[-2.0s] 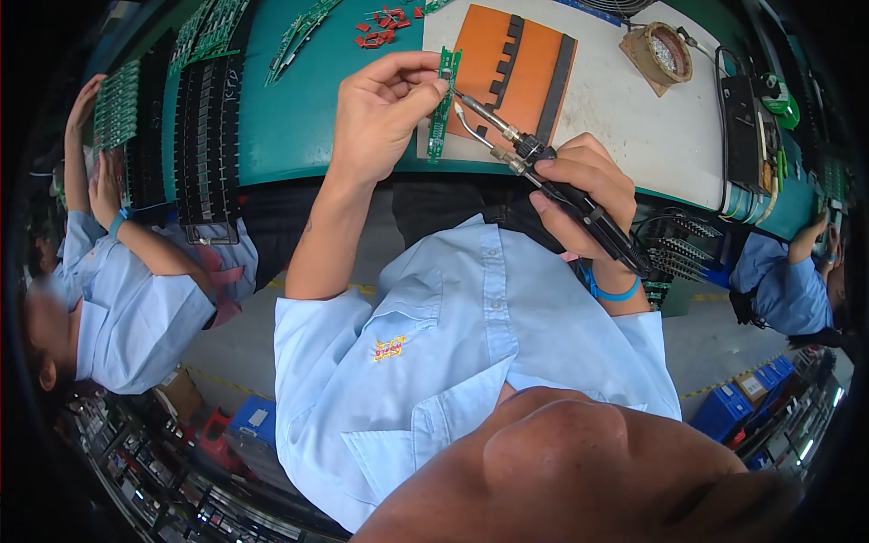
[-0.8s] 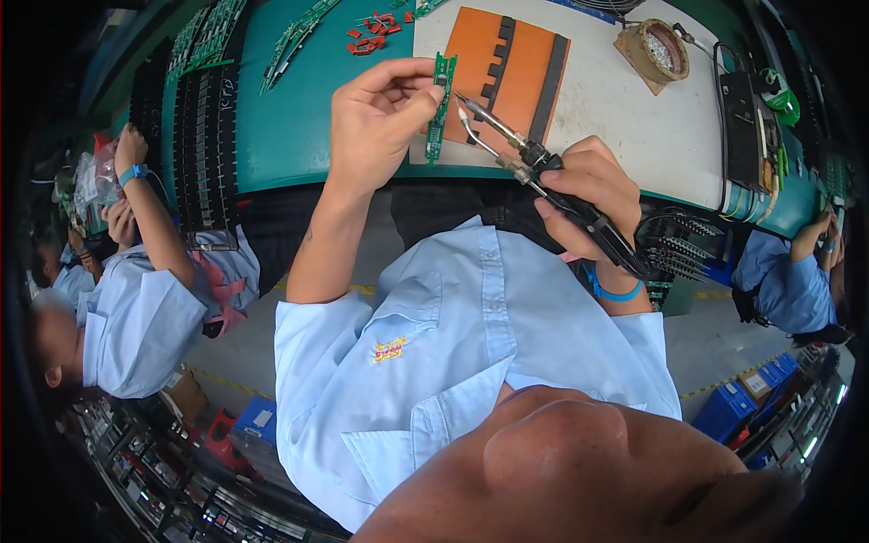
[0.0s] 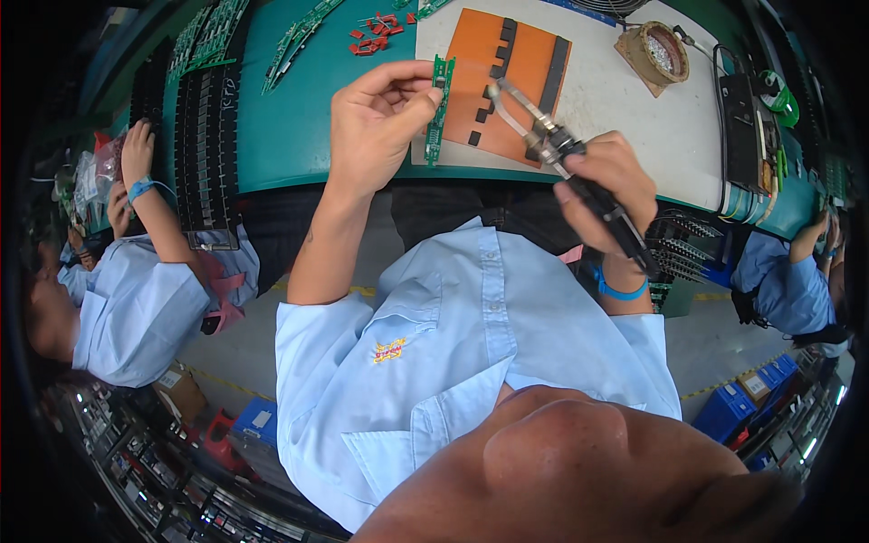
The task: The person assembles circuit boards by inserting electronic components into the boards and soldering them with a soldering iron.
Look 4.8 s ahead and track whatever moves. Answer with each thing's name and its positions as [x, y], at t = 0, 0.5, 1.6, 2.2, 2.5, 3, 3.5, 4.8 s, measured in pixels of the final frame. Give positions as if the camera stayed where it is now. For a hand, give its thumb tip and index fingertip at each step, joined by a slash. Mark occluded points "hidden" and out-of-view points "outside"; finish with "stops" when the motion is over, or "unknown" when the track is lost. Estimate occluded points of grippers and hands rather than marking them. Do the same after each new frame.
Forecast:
black soldering iron with solder feeder: [577, 167] [676, 130] [666, 128] [582, 107] [538, 100] [584, 97] [573, 100] [561, 113]
narrow green circuit board: [439, 111] outside hidden hidden hidden hidden hidden hidden
narrow green circuit board: hidden hidden hidden hidden hidden hidden [293, 36] [480, 129]
small red capacitor: hidden hidden hidden hidden [476, 106] [534, 94] [529, 97] [510, 119]
left hand: [433, 99]/[434, 68] outside [407, 19]/outside [420, 67]/[418, 61] [459, 95]/[464, 92] [351, 60]/[343, 45] [296, 58]/[291, 54] [474, 142]/[479, 111]
right hand: [568, 186]/[568, 160] [649, 122]/[675, 105] [640, 124]/[664, 104] [551, 125]/[568, 87] [490, 130]/[512, 88] [526, 111]/[557, 77] [526, 110]/[552, 77] [509, 135]/[538, 98]

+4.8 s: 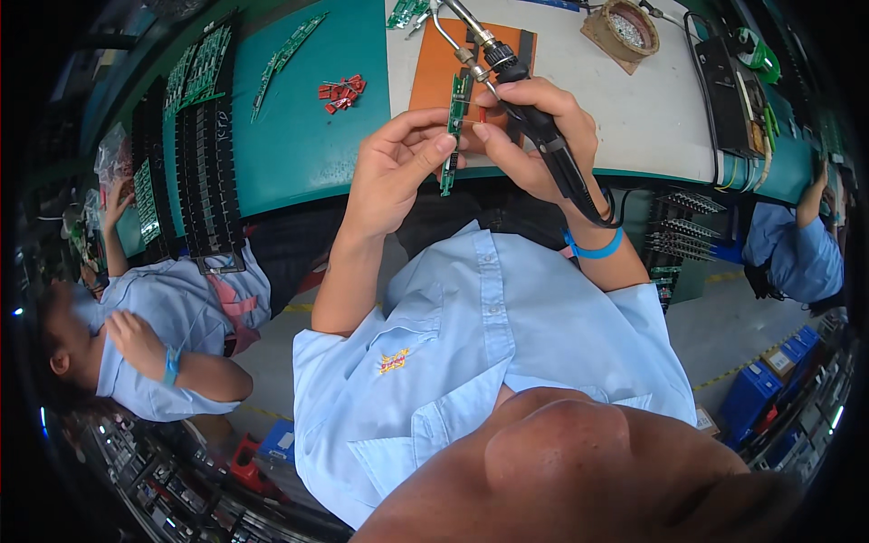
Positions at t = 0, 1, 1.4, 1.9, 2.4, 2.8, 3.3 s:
black soldering iron with solder feeder: [527, 103] [529, 110] [549, 103] [548, 97] [548, 97] [542, 95] [549, 105]
narrow green circuit board: [455, 132] [464, 133] [479, 120] [476, 135] [480, 144] [477, 153] [415, 136]
left hand: [450, 144]/[452, 114] [462, 150]/[464, 116] [479, 149]/[470, 113] [475, 134]/[474, 103] [474, 140]/[476, 109] [469, 144]/[475, 114] [410, 119]/[407, 93]
right hand: [481, 133]/[499, 92] [482, 135]/[502, 98] [489, 129]/[528, 86] [496, 124]/[531, 75] [498, 131]/[531, 79] [492, 136]/[526, 81] [524, 130]/[542, 83]

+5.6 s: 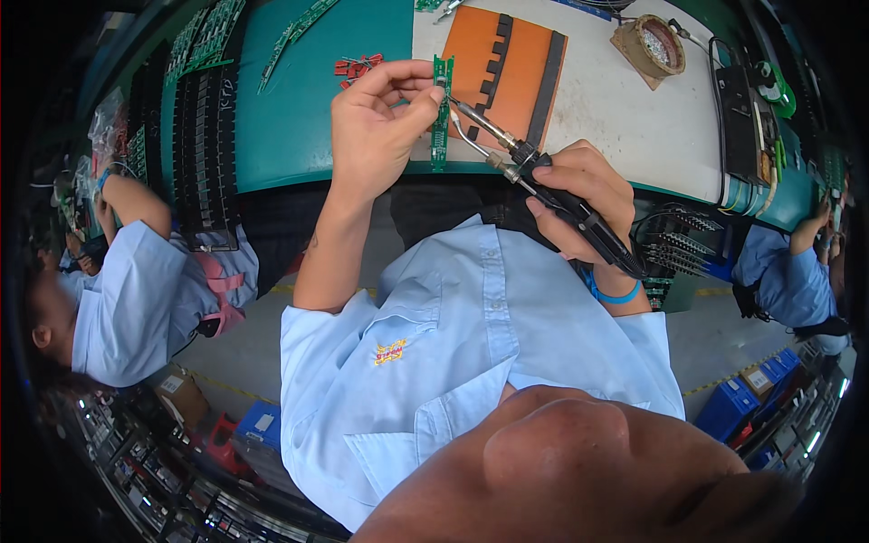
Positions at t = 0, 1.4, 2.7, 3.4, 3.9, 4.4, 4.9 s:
black soldering iron with solder feeder: [551, 181] [674, 126] [555, 112] [596, 99] [609, 110] [585, 112] [581, 117]
narrow green circuit board: hidden hidden hidden [282, 42] [470, 81] [500, 101] [504, 105]
small red capacitor: hidden hidden [497, 120] [542, 101] [559, 102] [536, 104] [531, 110]
right hand: [535, 206]/[532, 176] [646, 128]/[673, 106] [504, 135]/[535, 98] [546, 114]/[578, 80] [546, 113]/[594, 84] [523, 120]/[569, 93] [519, 126]/[563, 98]

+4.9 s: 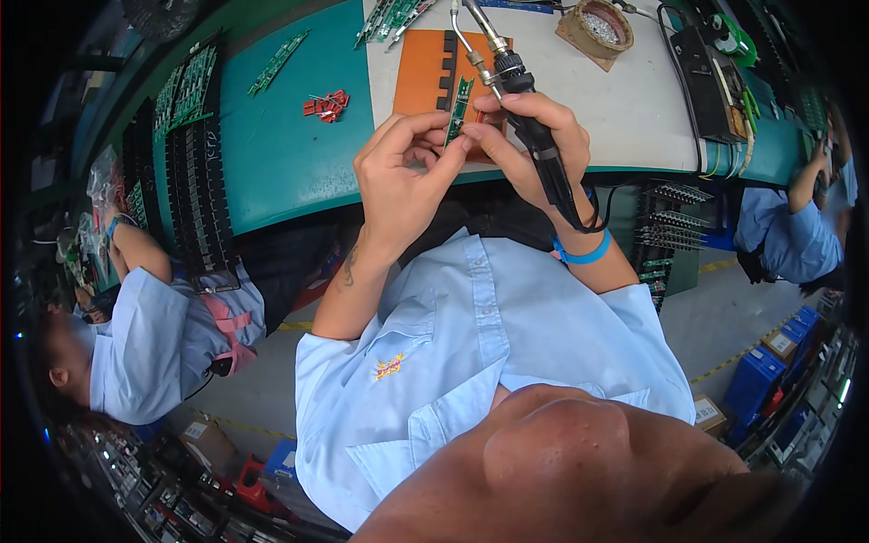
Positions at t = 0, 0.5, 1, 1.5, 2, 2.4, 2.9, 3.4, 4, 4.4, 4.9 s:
black soldering iron with solder feeder: [528, 113] [533, 113] [547, 111] [542, 115] [523, 119] [559, 135] [540, 169] [534, 168] [537, 174] [528, 177] [544, 169]
narrow green circuit board: [458, 117] [466, 120] [465, 131] [469, 139] [464, 144] [415, 124] [419, 127] [419, 128] [415, 126] stops
left hand: [462, 146]/[450, 123] [470, 149]/[442, 114] [473, 146]/[445, 108] [457, 136]/[445, 98] [446, 135]/[441, 107] [400, 109]/[395, 85] [415, 106]/[411, 81] [416, 110]/[411, 82] [412, 107]/[404, 80] [412, 108]/[402, 80] [406, 108]/[396, 82]
right hand: [473, 134]/[505, 98] [478, 132]/[509, 99] [482, 128]/[526, 95] [484, 128]/[527, 86] [474, 136]/[509, 92] [530, 154]/[544, 114] [526, 192]/[521, 164] [519, 191]/[511, 164] [523, 196]/[517, 168] [516, 200]/[507, 173] [534, 182]/[529, 155]

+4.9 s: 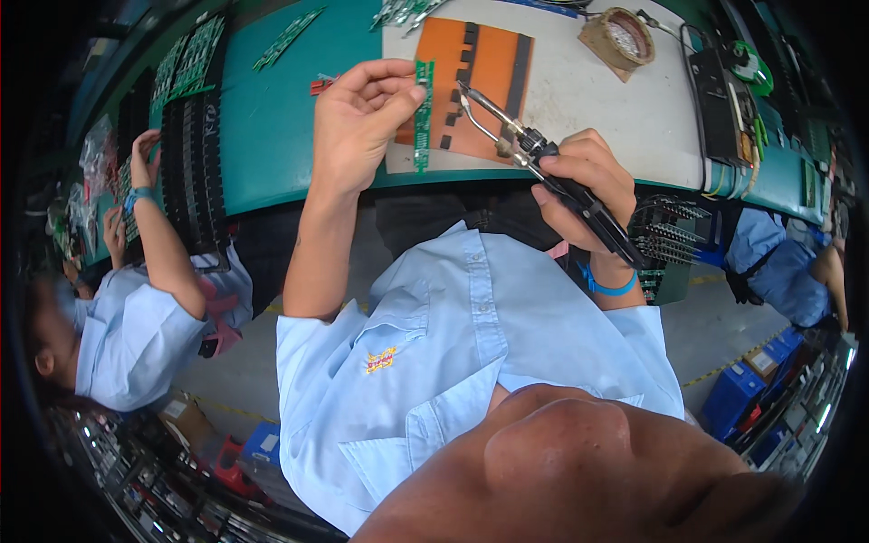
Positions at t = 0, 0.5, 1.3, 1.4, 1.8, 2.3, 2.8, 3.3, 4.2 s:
black soldering iron with solder feeder: [557, 174] [563, 175] [602, 144] [653, 127] [650, 115] [644, 115] [638, 114] [637, 118] [462, 130]
narrow green circuit board: [424, 115] [431, 111] [427, 113] [424, 112] [386, 28] hidden hidden hidden hidden
left hand: [421, 97]/[413, 69] [429, 93]/[421, 67] [424, 95]/[415, 68] [421, 93]/[413, 68] [386, 11]/outside [313, 34]/[311, 19] [281, 47]/[281, 33] [299, 93]/[310, 67] [376, 115]/[377, 96]
right hand: [545, 185]/[545, 159] [549, 191]/[552, 166] [584, 152]/[594, 123] [619, 118]/[642, 94] [618, 108]/[646, 86] unknown

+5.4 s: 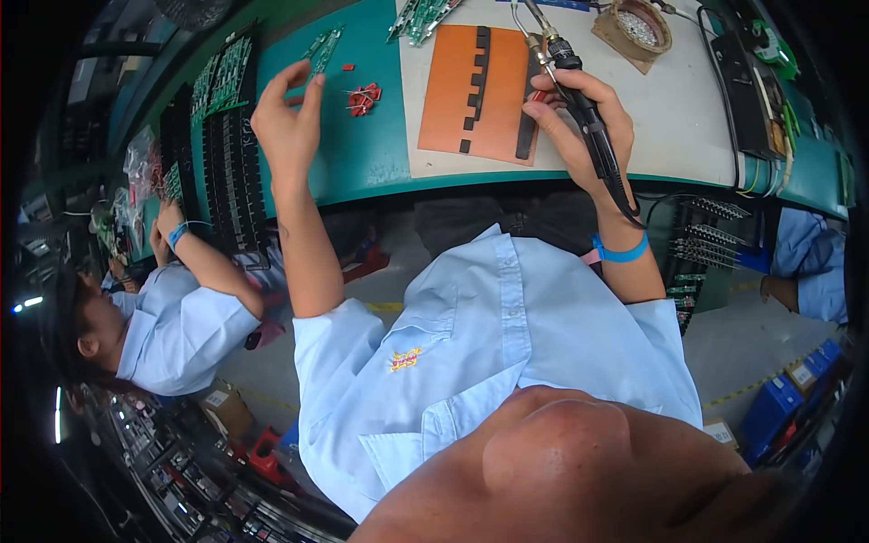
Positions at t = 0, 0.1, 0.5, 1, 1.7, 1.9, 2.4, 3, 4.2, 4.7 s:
black soldering iron with solder feeder: [577, 95] [575, 98] [578, 93] [602, 95] [598, 104] [593, 106] [573, 110] [565, 111] [580, 111] [578, 134]
narrow green circuit board: [318, 49] [318, 49] [325, 39] [418, 88] [432, 97] [437, 98] [458, 115] [479, 133] [506, 134] [472, 128]
small red capacitor: [536, 98] [537, 99] [536, 96] [556, 88] [557, 98] [551, 103] [525, 106] [515, 108] hidden hidden
left hand: [323, 80]/[311, 67] [316, 69]/[306, 57] [321, 56]/[314, 48] [424, 98]/[416, 79] [434, 99]/[428, 75] [440, 102]/[435, 80] [474, 119]/[444, 108] [498, 142]/[468, 133] [497, 127]/[498, 103] [467, 108]/[464, 82]
right hand: [534, 109]/[552, 72] [532, 111]/[550, 73] [534, 110]/[554, 71] [550, 104]/[583, 69] [545, 115]/[577, 79] [543, 118]/[576, 80] [517, 127]/[555, 84] [507, 127]/[547, 90] [518, 126]/[568, 84] [541, 150]/[566, 107]

